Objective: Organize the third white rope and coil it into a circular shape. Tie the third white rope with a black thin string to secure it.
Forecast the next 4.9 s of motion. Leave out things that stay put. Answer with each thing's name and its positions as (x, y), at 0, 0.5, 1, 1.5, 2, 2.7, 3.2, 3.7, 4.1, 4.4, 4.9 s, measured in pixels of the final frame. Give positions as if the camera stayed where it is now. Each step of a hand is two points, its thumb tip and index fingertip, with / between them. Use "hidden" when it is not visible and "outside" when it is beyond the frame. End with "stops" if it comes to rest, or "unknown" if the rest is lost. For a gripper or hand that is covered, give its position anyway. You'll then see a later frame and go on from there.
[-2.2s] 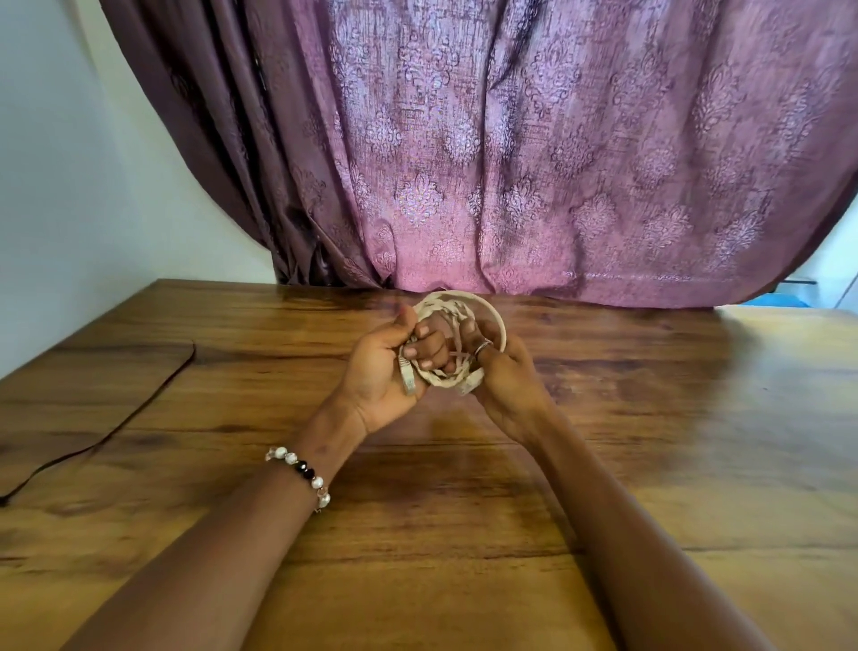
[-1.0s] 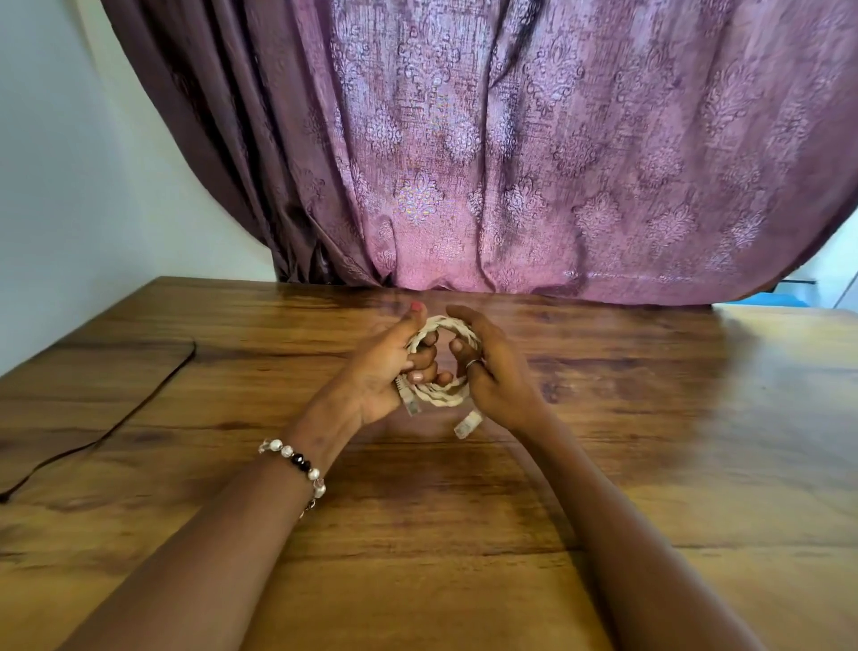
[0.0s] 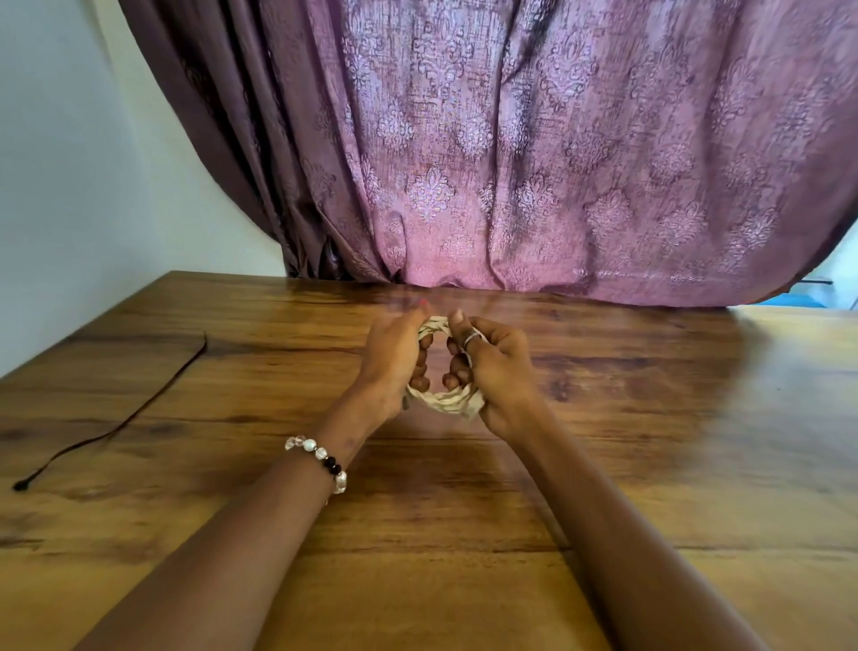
coiled white cable: (442, 368) (439, 363) (391, 345) (380, 352) (357, 365) (355, 373) (406, 341) (426, 339) (409, 347) (410, 348) (422, 344)
thin black tie string: (125, 423) (125, 423) (125, 423) (125, 423) (180, 361) (213, 390) (354, 314) (400, 325) (304, 395) (307, 403) (412, 322)
left hand: (425, 301)/(430, 335) (416, 268)/(437, 326) (348, 273)/(335, 270) (359, 288)/(366, 310) (186, 378)/(163, 382) (229, 391)/(234, 371) (361, 319)/(364, 309) (398, 322)/(383, 333) (391, 344)/(385, 337) (395, 335)/(386, 342) (412, 327)/(402, 319)
right hand: (453, 311)/(437, 334) (431, 329)/(419, 333) (395, 263)/(390, 302) (388, 303)/(376, 321) (365, 315)/(360, 333) (363, 321)/(362, 344) (428, 296)/(419, 312) (448, 280)/(433, 312) (425, 306)/(408, 320) (435, 314)/(417, 314) (437, 298)/(419, 293)

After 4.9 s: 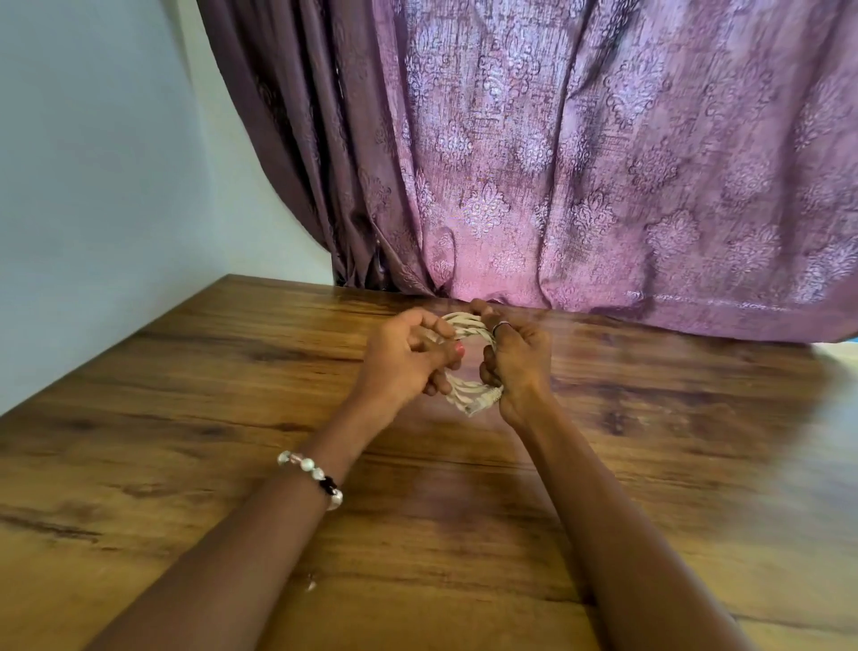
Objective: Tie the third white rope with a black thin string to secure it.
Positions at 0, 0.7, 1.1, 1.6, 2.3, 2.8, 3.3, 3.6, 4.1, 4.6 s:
coiled white cable: (469, 362) (463, 368) (456, 374) (458, 385) (454, 387) (452, 392) (451, 390) (451, 392) (467, 401) (469, 409)
thin black tie string: (464, 341) (444, 333) (423, 329) (441, 380) (432, 380) (433, 387) (428, 388) (428, 390) (446, 405) (452, 385)
left hand: (461, 345)/(451, 336) (425, 312)/(437, 316) (406, 288)/(415, 276) (431, 334)/(445, 344) (436, 327)/(433, 346) (434, 329)/(437, 343) (440, 322)/(431, 343) (435, 331)/(433, 343) (457, 340)/(453, 308) (436, 321)/(438, 328)
right hand: (487, 316)/(470, 310) (486, 313)/(488, 306) (478, 313)/(475, 312) (464, 321)/(457, 318) (455, 327)/(452, 319) (451, 335)/(444, 323) (448, 333)/(442, 325) (449, 337)/(442, 325) (456, 339)/(445, 323) (441, 346)/(433, 349)

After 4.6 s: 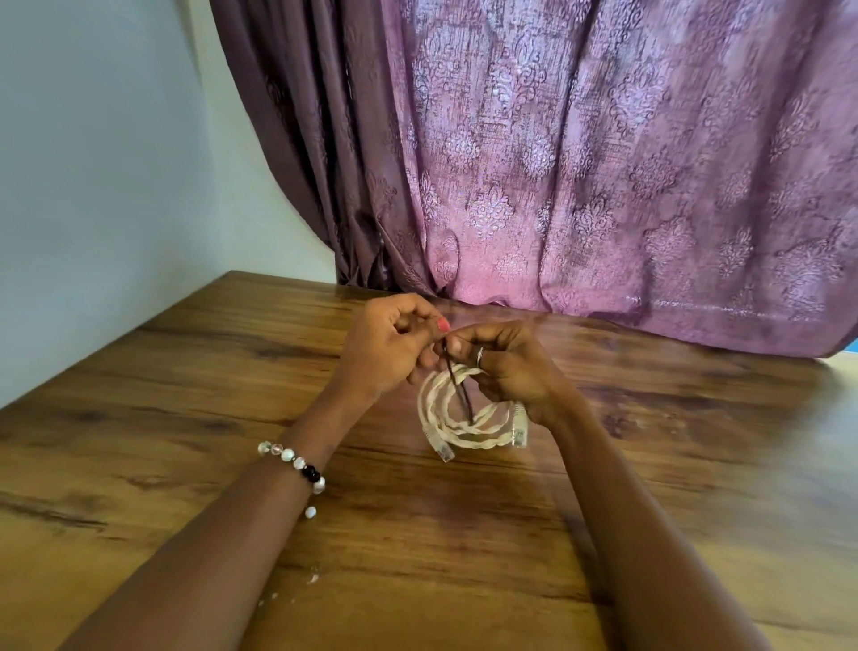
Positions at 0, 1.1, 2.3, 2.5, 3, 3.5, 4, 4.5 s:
coiled white cable: (471, 408) (467, 425) (419, 415) (426, 416) (431, 412) (454, 395) (455, 400) (467, 424)
thin black tie string: (456, 384) (402, 341) (402, 339) (409, 339) (417, 327) (465, 295) (511, 290) (520, 287)
left hand: (440, 321)/(442, 328) (320, 277)/(333, 276) (376, 292)/(388, 309) (381, 298)/(397, 309) (403, 283)/(415, 300) (468, 337)/(463, 334) (470, 348)/(469, 347) (491, 367)/(494, 382)
right hand: (445, 346)/(437, 348) (431, 364)/(422, 373) (408, 357)/(414, 362) (413, 359)/(404, 362) (422, 357)/(423, 361) (455, 344)/(452, 337) (489, 305)/(496, 302) (515, 339)/(507, 311)

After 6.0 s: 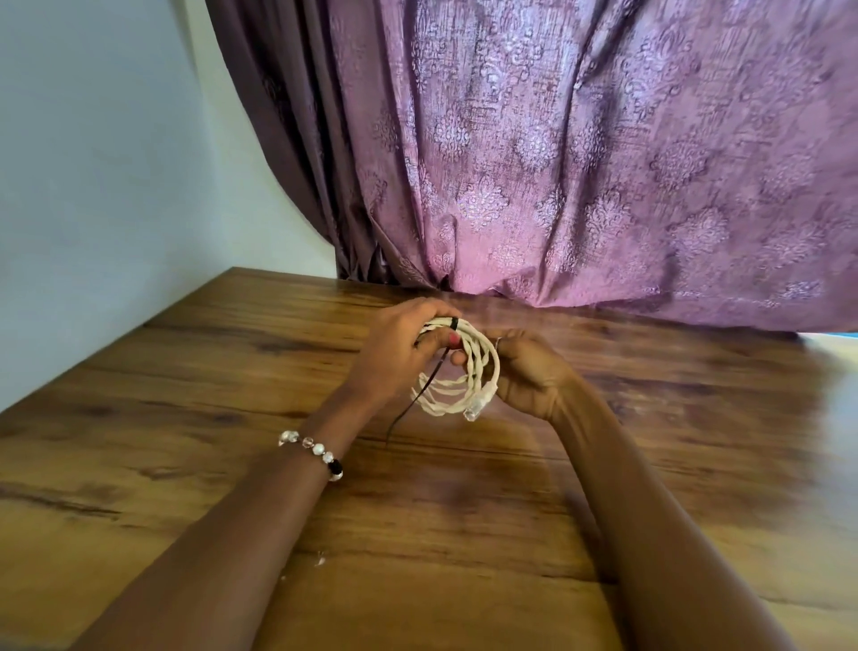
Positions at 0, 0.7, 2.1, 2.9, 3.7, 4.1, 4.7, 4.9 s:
coiled white cable: (456, 368) (467, 381) (450, 358) (449, 380) (464, 382) (460, 392) (457, 388) (448, 377)
thin black tie string: (432, 376) (476, 335) (443, 320) (438, 384) (473, 341) (479, 330) (473, 332) (453, 332)
left hand: (454, 330)/(461, 314) (475, 354)/(463, 333) (430, 313)/(442, 312) (458, 344)/(456, 335) (480, 347)/(473, 330) (477, 356)/(467, 334) (472, 347)/(486, 342) (452, 332)/(461, 327)
right hand: (477, 355)/(451, 344) (479, 331)/(485, 315) (453, 337)/(448, 320) (470, 325)/(455, 344) (475, 352)/(471, 355) (479, 337)/(478, 333) (476, 319)/(474, 312) (459, 334)/(454, 322)

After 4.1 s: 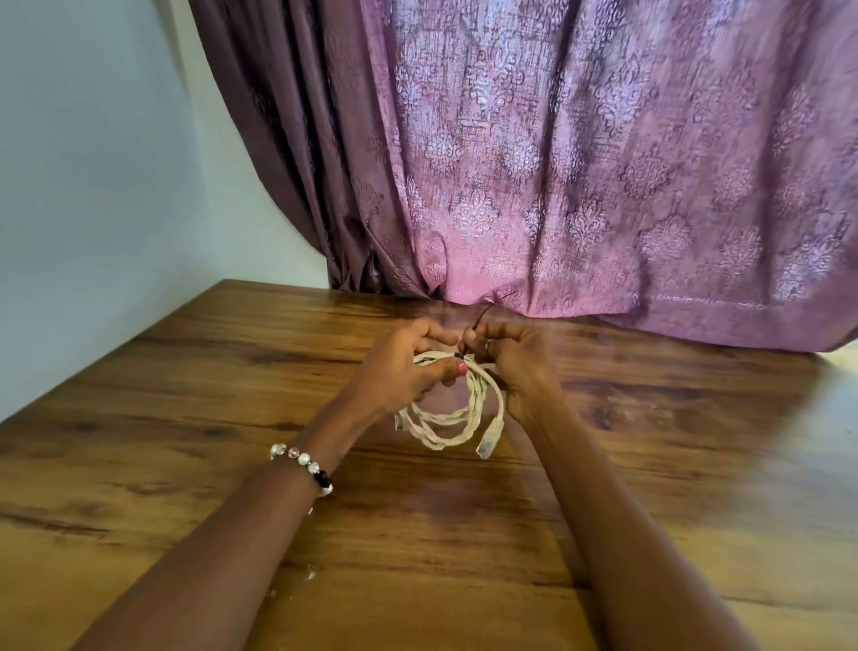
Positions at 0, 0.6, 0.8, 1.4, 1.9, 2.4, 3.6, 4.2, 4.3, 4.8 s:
coiled white cable: (450, 400) (447, 396) (438, 386) (421, 370) (435, 375) (439, 376) (458, 395) (446, 395) (447, 397) (440, 389)
thin black tie string: (468, 338) (462, 341) (443, 341) (416, 342) (434, 330) (439, 332) (468, 344) (453, 344) (452, 348) (443, 344)
left hand: (466, 365)/(457, 343) (462, 355)/(475, 351) (441, 341)/(450, 335) (429, 338)/(426, 326) (428, 340)/(442, 321) (439, 336)/(449, 317) (470, 361)/(465, 368) (456, 362)/(456, 362) (459, 364)/(461, 360) (449, 356)/(454, 350)
right hand: (468, 345)/(467, 342) (464, 327)/(463, 321) (448, 343)/(443, 331) (425, 358)/(422, 348) (449, 368)/(428, 360) (448, 364)/(434, 360) (473, 322)/(475, 320) (462, 339)/(465, 321) (460, 342)/(460, 326) (469, 335)/(453, 328)

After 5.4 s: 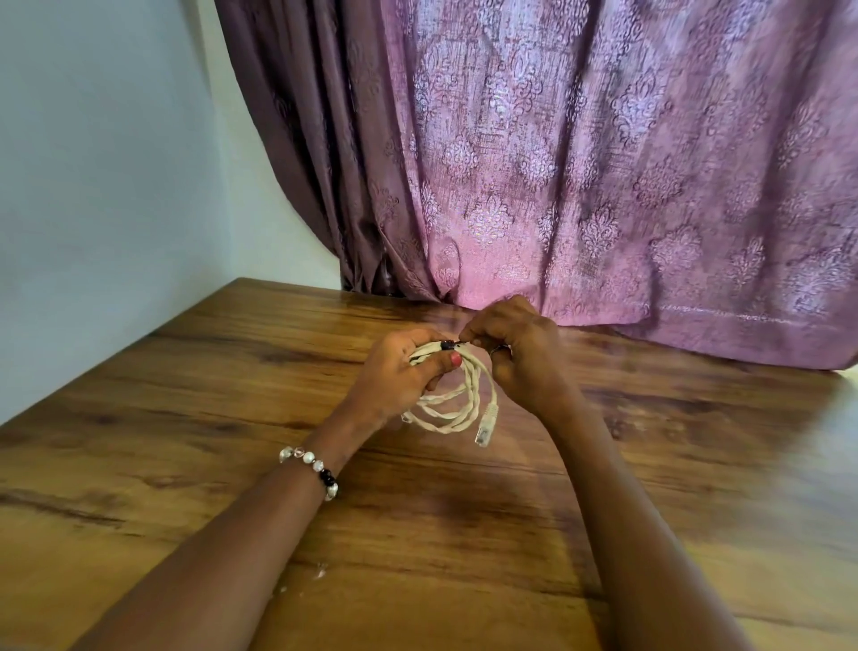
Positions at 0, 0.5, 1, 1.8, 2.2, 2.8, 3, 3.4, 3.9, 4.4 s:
left hand: (459, 353)/(464, 346) (461, 352)/(460, 343) (458, 351)/(459, 349) (464, 362)/(463, 349) (463, 364)/(463, 355) (467, 365)/(471, 356) (472, 370)/(477, 360) (467, 369)/(472, 362) (467, 370)/(469, 365) (465, 367)/(464, 361)
right hand: (484, 339)/(463, 336) (484, 335)/(461, 333) (495, 351)/(464, 335) (489, 349)/(469, 321) (480, 345)/(460, 316) (478, 349)/(466, 326) (480, 356)/(467, 345) (478, 351)/(460, 350) (473, 357)/(467, 346) (479, 356)/(467, 355)

